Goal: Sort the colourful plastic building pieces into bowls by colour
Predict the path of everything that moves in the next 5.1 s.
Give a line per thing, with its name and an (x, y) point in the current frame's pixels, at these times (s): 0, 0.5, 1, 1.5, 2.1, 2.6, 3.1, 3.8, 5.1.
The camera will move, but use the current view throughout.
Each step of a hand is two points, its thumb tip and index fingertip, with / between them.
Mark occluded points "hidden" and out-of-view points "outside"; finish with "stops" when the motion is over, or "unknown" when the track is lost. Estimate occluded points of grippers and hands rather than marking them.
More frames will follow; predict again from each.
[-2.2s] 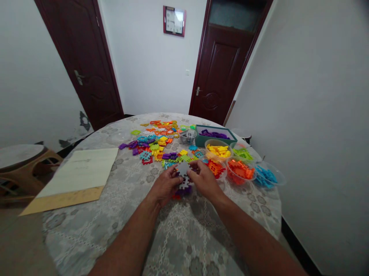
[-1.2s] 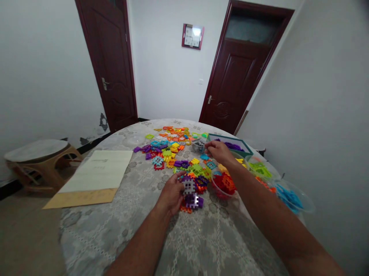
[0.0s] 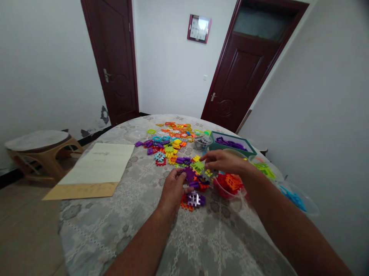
grey plastic lattice piece: (206, 168) (203, 140) (204, 142) hidden hidden hidden hidden hidden hidden
flat purple building piece: (189, 175) (186, 173) (188, 176) (193, 179) (225, 142) hidden hidden hidden hidden
bunch of mixed colourful building pieces: (197, 190) (197, 190) (197, 190) (197, 190) (197, 190) (197, 193) (194, 199) (193, 194) (193, 193)
left hand: (188, 173)/(187, 170) (185, 172)/(184, 170) (186, 173)/(185, 171) (193, 175)/(192, 173) (187, 173)/(186, 169) (200, 220)/(191, 181) (197, 206)/(186, 178) (189, 195)/(192, 179) (191, 201)/(192, 181)
right hand: (205, 165)/(199, 160) (202, 136)/(204, 135) (210, 144)/(205, 140) (196, 175)/(191, 174) (233, 143)/(230, 137) (194, 163)/(198, 162) (187, 172)/(192, 170) (192, 184)/(190, 189) (198, 182)/(194, 187)

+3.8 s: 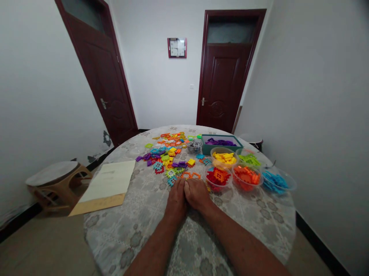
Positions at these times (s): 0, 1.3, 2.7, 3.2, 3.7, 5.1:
bunch of mixed colourful building pieces: (186, 190) (184, 189) (183, 191) (186, 205) stops
left hand: (186, 193)/(185, 179) (186, 197)/(185, 180) (188, 190)/(183, 181) (182, 192)/(179, 179) (178, 190)/(175, 177) (177, 190)/(177, 178)
right hand: (186, 182)/(186, 188) (188, 180)/(186, 184) (189, 181)/(185, 184) (195, 174)/(190, 179) (194, 175)/(189, 180) (191, 177)/(187, 182)

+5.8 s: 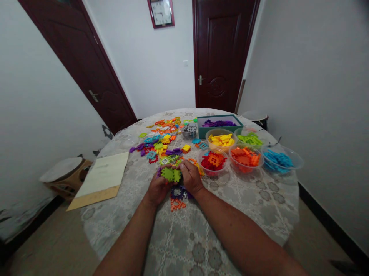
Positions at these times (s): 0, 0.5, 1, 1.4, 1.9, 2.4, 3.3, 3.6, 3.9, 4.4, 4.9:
solid lime green building piece: (171, 175) (171, 176) (170, 175) (163, 172) (165, 171) (177, 169) (243, 133) (233, 135) hidden hidden hidden
lime green building piece: hidden hidden hidden hidden hidden (163, 169) (167, 168) (170, 169) (171, 171) (178, 172) (247, 134)
lime green square frame piece: hidden hidden hidden hidden hidden (162, 177) (165, 176) (167, 177) (167, 179) (173, 183) (171, 180)
orange ridged building piece: hidden hidden hidden hidden hidden (162, 177) (165, 175) (167, 176) (167, 179) (173, 182) (171, 181)
purple ridged building piece: hidden hidden hidden hidden hidden hidden (175, 174) (177, 175) (176, 179) (181, 182) (179, 179)
left hand: (168, 181)/(169, 167) (168, 182)/(169, 168) (165, 180)/(168, 167) (159, 176)/(162, 162) (159, 175)/(163, 161) (157, 170)/(163, 166) (164, 171)/(167, 161) (166, 171)/(170, 162) (167, 171)/(173, 165) (172, 172)/(178, 170) (172, 173)/(176, 165)
right hand: (181, 166)/(178, 171) (182, 166)/(178, 171) (180, 170)/(176, 170) (174, 179)/(167, 176) (175, 177)/(169, 176) (182, 172)/(177, 170) (250, 131)/(249, 125) (240, 133)/(235, 128) (196, 161)/(189, 157) (182, 177)/(176, 172) (252, 136)/(249, 129)

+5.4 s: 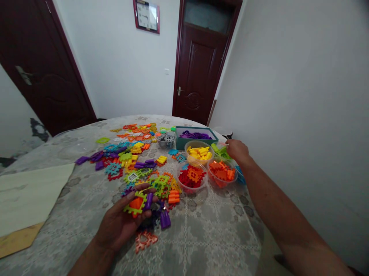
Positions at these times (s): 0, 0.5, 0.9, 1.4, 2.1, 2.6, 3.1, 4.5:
lime green square frame piece: (136, 204) (133, 203) (136, 204) (140, 210) (139, 199) (148, 198) (215, 147) hidden
orange ridged building piece: (136, 205) (133, 204) (136, 204) (140, 211) (139, 201) (148, 206) stops
purple ridged building piece: (149, 201) (146, 200) (148, 202) (153, 207) (151, 193) (154, 191) (156, 190) (142, 201)
left hand: (140, 197)/(144, 182) (138, 196)/(143, 184) (140, 198)/(144, 184) (143, 203)/(150, 185) (137, 187)/(145, 181) (149, 189)/(153, 184) (155, 189)/(152, 177) (146, 186)/(158, 182)
right hand: (228, 147)/(225, 144) (217, 148)/(211, 145) (227, 150)/(222, 148) (230, 153)/(222, 148) (166, 205)/(160, 191) (153, 206)/(145, 202) (220, 148)/(218, 146) (159, 209)/(152, 198)

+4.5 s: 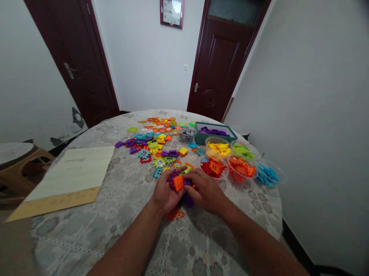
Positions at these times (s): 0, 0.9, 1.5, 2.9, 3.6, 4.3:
orange ridged building piece: (178, 182) (181, 186) (178, 186) (185, 178) (189, 175) (218, 165)
purple ridged building piece: (172, 180) (183, 179) (181, 178) (206, 175) hidden hidden
left hand: (176, 169)/(185, 167) (185, 172)/(184, 168) (185, 171)/(183, 168) (187, 184)/(187, 166) (190, 174)/(188, 168) (187, 174)/(186, 174)
right hand: (187, 188)/(181, 179) (193, 167)/(190, 160) (197, 163)/(193, 161) (214, 176)/(209, 177) (195, 178)/(189, 168) (222, 167)/(218, 159)

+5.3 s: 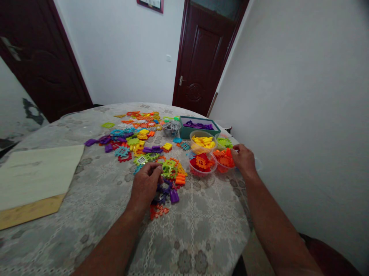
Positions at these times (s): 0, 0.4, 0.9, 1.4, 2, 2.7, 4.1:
bunch of mixed colourful building pieces: (169, 188) (169, 188) (173, 188) (176, 191) (179, 187) (174, 190) (171, 187)
left hand: (163, 166)/(163, 167) (150, 162)/(148, 160) (164, 176)/(167, 162) (174, 217)/(164, 181) (172, 201)/(170, 179) (171, 198)/(170, 176) (166, 187)/(164, 174)
right hand: (235, 149)/(234, 147) (186, 185)/(183, 179) (183, 188)/(178, 170) (180, 192)/(173, 178) (179, 193)/(170, 182) (176, 190)/(172, 182) (180, 180)/(178, 170)

